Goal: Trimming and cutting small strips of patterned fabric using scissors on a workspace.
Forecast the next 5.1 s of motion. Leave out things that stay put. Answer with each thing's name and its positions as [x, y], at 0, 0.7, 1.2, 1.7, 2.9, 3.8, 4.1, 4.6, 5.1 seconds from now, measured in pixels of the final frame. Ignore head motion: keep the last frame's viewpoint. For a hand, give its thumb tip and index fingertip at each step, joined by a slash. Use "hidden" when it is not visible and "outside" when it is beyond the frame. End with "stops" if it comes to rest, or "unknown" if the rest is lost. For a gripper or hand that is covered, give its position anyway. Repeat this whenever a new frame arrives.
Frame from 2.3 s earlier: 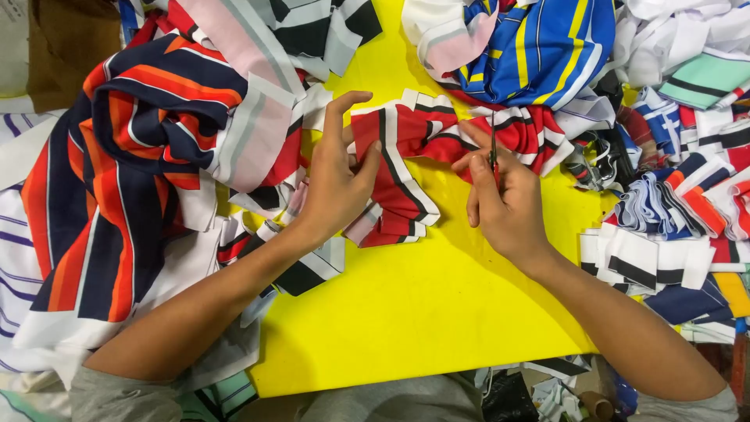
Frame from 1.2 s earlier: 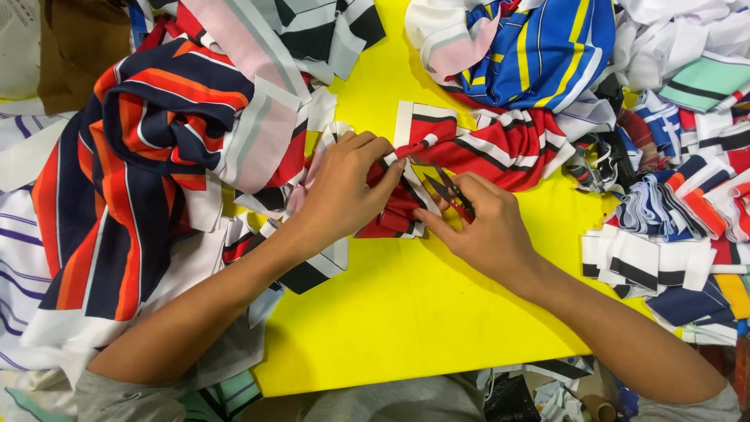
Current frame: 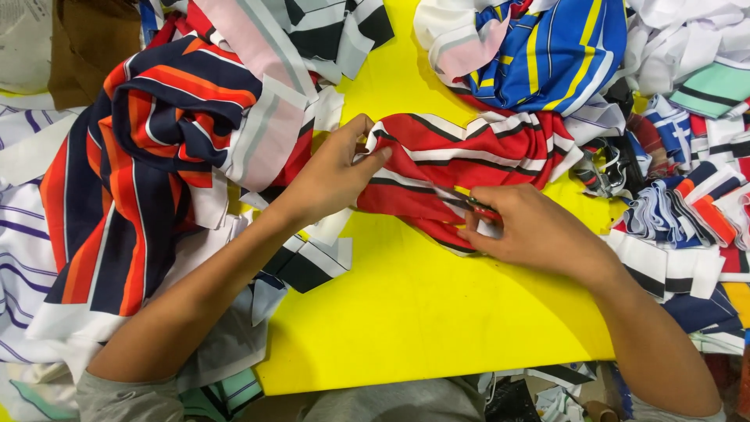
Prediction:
small thread snip scissors: [475, 207] [543, 215] [471, 194] [487, 194] [461, 207] [452, 212] stops
left hand: [385, 152]/[389, 139] [386, 154]/[383, 100] [397, 187]/[415, 172] [414, 193]/[419, 156] [413, 199]/[421, 154] [418, 211]/[435, 166] stops
right hand: [468, 238]/[474, 230] [527, 242]/[538, 250] [428, 203]/[432, 188] [443, 204]/[485, 219] [455, 218]/[441, 199] [447, 218]/[436, 218] [447, 218]/[436, 218] [446, 221]/[434, 220] [445, 221]/[430, 212]

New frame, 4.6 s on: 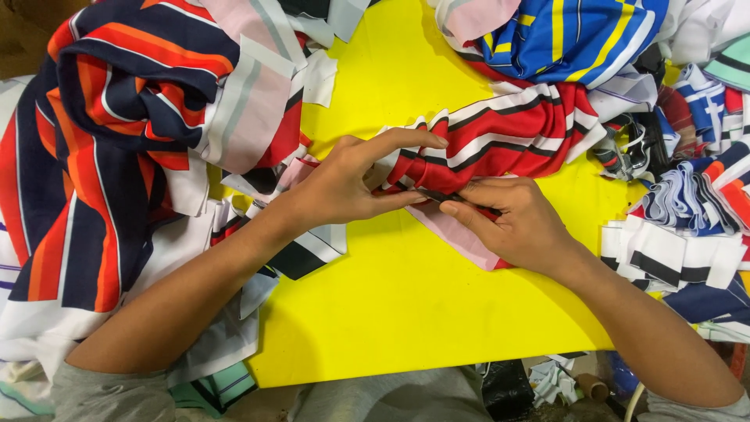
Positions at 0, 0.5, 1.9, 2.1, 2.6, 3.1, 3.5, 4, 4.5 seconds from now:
small thread snip scissors: [459, 199] [458, 199] [455, 202] [457, 201] [454, 202] [456, 201] [457, 201] [459, 200] [484, 180]
left hand: [425, 200]/[444, 146] [424, 201]/[442, 144] [423, 204]/[444, 139] [426, 203]/[446, 137] [421, 205]/[442, 139] [422, 204]/[440, 134] [425, 203]/[441, 132] [426, 207]/[438, 127] [417, 164]/[403, 75]
right hand: [453, 208]/[439, 206] [452, 208]/[435, 197] [450, 210]/[436, 201] [451, 207]/[435, 200] [451, 211]/[441, 210] [448, 208]/[440, 213] [447, 209]/[437, 209] [449, 206]/[436, 202] [469, 189]/[463, 164]

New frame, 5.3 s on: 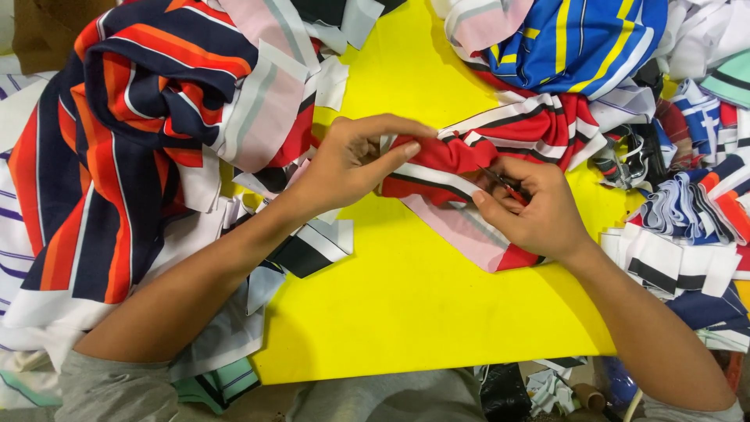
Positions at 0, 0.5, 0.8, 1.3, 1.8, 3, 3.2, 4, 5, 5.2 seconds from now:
small thread snip scissors: [504, 183] [491, 198] [505, 182] [492, 185] [485, 198] [469, 192] [471, 194] [460, 201] stops
left hand: [417, 146]/[438, 131] [441, 203]/[455, 180] [420, 171]/[443, 172] [424, 168]/[441, 160] [428, 177]/[452, 148] [416, 177]/[436, 158] [415, 185]/[437, 168] [423, 196]/[449, 182] stops
right hand: [476, 195]/[480, 194] [468, 209]/[472, 210] [478, 197]/[478, 197] [473, 191]/[483, 193] [477, 216]/[475, 190] [469, 205]/[458, 178] [472, 202]/[460, 176] [461, 208]/[451, 191] stops

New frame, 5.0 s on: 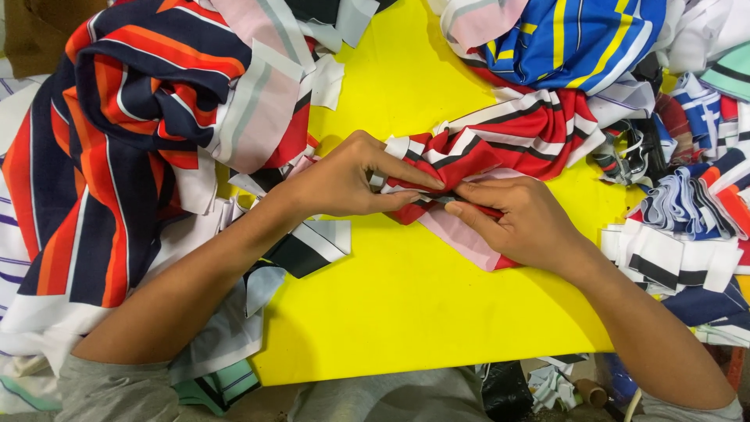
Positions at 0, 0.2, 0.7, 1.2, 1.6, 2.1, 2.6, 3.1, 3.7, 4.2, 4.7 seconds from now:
right hand: [458, 208]/[448, 193] [458, 209]/[449, 195] [454, 210]/[445, 196] [456, 208]/[444, 198] [451, 209]/[442, 204] [449, 208]/[439, 210] [452, 209]/[443, 213] stops

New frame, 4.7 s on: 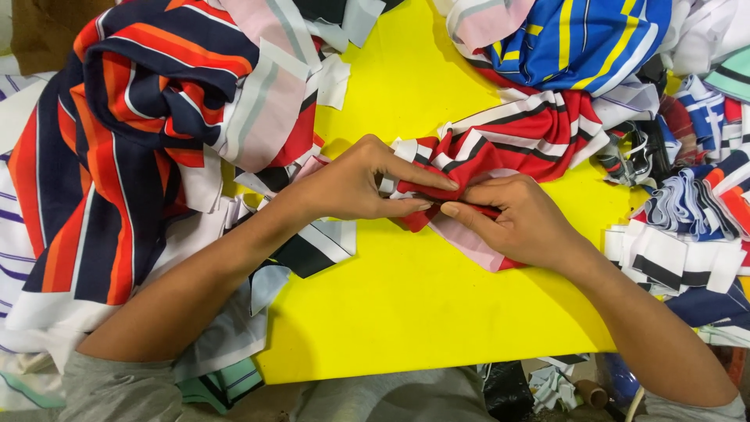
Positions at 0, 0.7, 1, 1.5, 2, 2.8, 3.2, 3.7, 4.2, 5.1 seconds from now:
small thread snip scissors: [461, 203] [497, 176] [494, 180] [467, 186] [458, 182] [454, 185] stops
red fabric with black, white and pink stripes: [489, 161] [493, 147] [498, 148] stops
left hand: [427, 207]/[457, 186] [410, 144]/[424, 97] [439, 184]/[454, 139] [437, 179]/[449, 132] [434, 184]/[449, 135] [432, 188]/[449, 136] [432, 186]/[445, 134] [433, 184]/[439, 138] stops
right hand: [449, 207]/[447, 216] [466, 194]/[475, 162] [455, 181]/[458, 169] [463, 192]/[456, 159] [459, 188]/[457, 161] [456, 191]/[453, 163] stops

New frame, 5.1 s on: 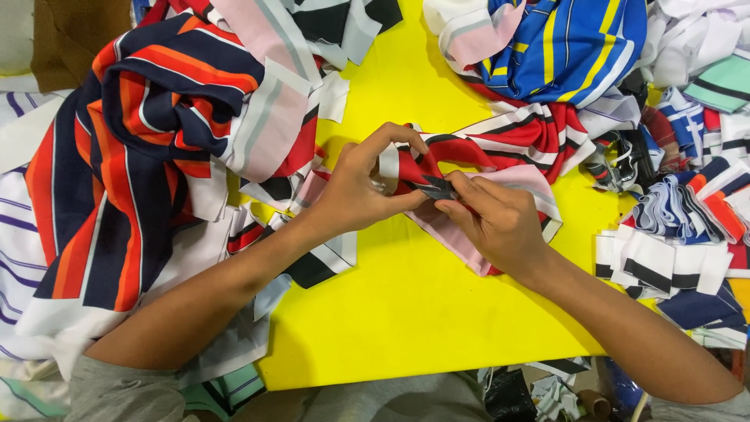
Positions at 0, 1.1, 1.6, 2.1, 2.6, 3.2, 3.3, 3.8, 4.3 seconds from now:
small thread snip scissors: [444, 191] [443, 190] [477, 188] [491, 191] [496, 189] [493, 199] [465, 208] [442, 228] [456, 198]
left hand: [426, 191]/[426, 147] [428, 194]/[425, 144] [428, 178]/[428, 152] [427, 167]/[435, 158] [428, 178]/[438, 160] [421, 175]/[437, 142] [422, 175]/[443, 142] [428, 185]/[439, 147] [412, 163]/[434, 152]
right hand: [445, 197]/[442, 171] [441, 196]/[443, 174] [447, 186]/[453, 179] [471, 187]/[470, 186] [482, 194]/[477, 187] [459, 203]/[481, 191] [433, 220]/[450, 191] [436, 222]/[436, 210] [456, 209]/[457, 182]

